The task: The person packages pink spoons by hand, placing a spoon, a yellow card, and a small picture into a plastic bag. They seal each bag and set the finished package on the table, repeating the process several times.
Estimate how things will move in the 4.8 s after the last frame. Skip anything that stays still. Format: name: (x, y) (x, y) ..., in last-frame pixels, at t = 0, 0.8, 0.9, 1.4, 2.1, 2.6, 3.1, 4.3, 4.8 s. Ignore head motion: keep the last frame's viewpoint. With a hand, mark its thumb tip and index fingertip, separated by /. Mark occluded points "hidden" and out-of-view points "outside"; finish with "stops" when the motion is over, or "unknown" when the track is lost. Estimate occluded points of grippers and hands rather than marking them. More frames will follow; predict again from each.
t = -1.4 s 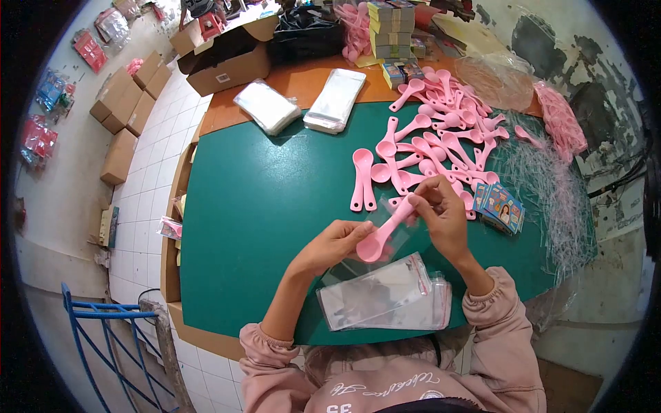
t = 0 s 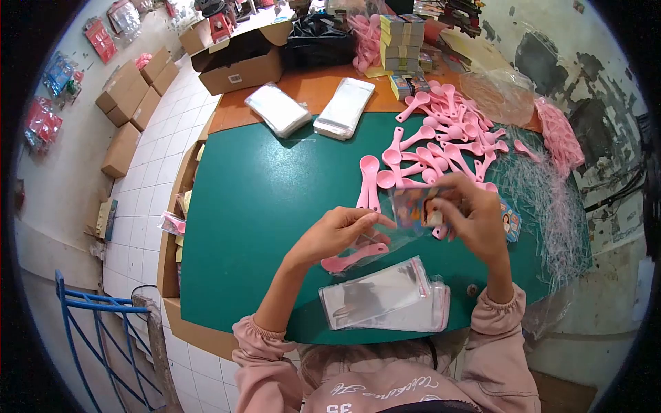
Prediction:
pink plastic spoon: (353, 257) (357, 268) (360, 265) (378, 240) hidden hidden (358, 244) (367, 251) (368, 254)
clear plastic bag: (364, 248) (376, 259) (378, 258) (391, 231) (348, 230) (347, 235) (348, 231) (345, 236) (343, 238)
picture card with yellow back: (418, 206) (403, 241) (401, 240) (384, 226) (345, 216) (345, 225) (343, 216) (342, 229) (340, 232)
left hand: (376, 214)/(386, 224) (391, 244)/(392, 245) (392, 239)/(397, 222) (352, 240)/(357, 207) (338, 271)/(321, 240) (344, 271)/(323, 242) (342, 262)/(348, 251) (346, 269)/(341, 268) (344, 269)/(338, 255)
right hand: (437, 204)/(435, 190) (399, 248)/(406, 228) (400, 247)/(404, 227) (406, 235)/(417, 228) (368, 282)/(362, 267) (361, 288)/(362, 277) (485, 163)/(487, 155) (372, 248)/(377, 245) (370, 252)/(362, 234)

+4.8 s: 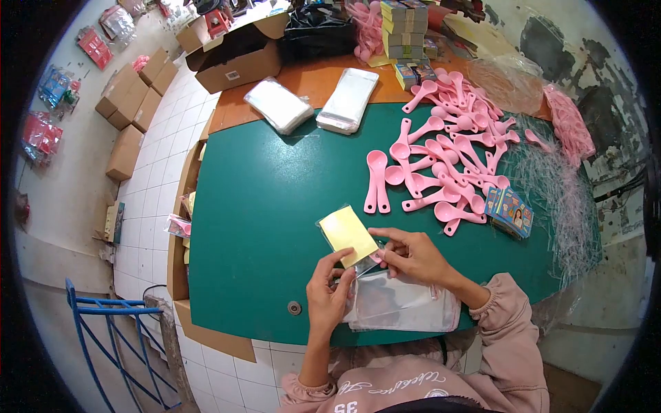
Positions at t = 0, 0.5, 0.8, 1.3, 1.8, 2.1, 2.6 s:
pink plastic spoon: (377, 256) (228, 215) stops
clear plastic bag: (351, 241) (213, 210) stops
picture card with yellow back: (348, 234) (210, 206) stops
pink plastic spoon: (380, 182) (385, 180) (418, 184) (441, 224) (431, 211) (412, 232) (366, 266)
clear plastic bag: (395, 296) (395, 296) (401, 292) (394, 261) (398, 248) (399, 250) (387, 256)
left hand: (353, 271)/(346, 257) (367, 270)/(362, 251) (406, 266)/(409, 253) (395, 239)/(395, 238) (390, 229)/(386, 216) (395, 231)/(400, 225) (361, 221)/(382, 227)
right hand: (379, 254)/(371, 234) (391, 201)/(390, 186) (441, 181)/(436, 169) (455, 188)/(453, 182) (457, 188)/(457, 183) (430, 204)/(432, 196) (497, 217)/(496, 195)

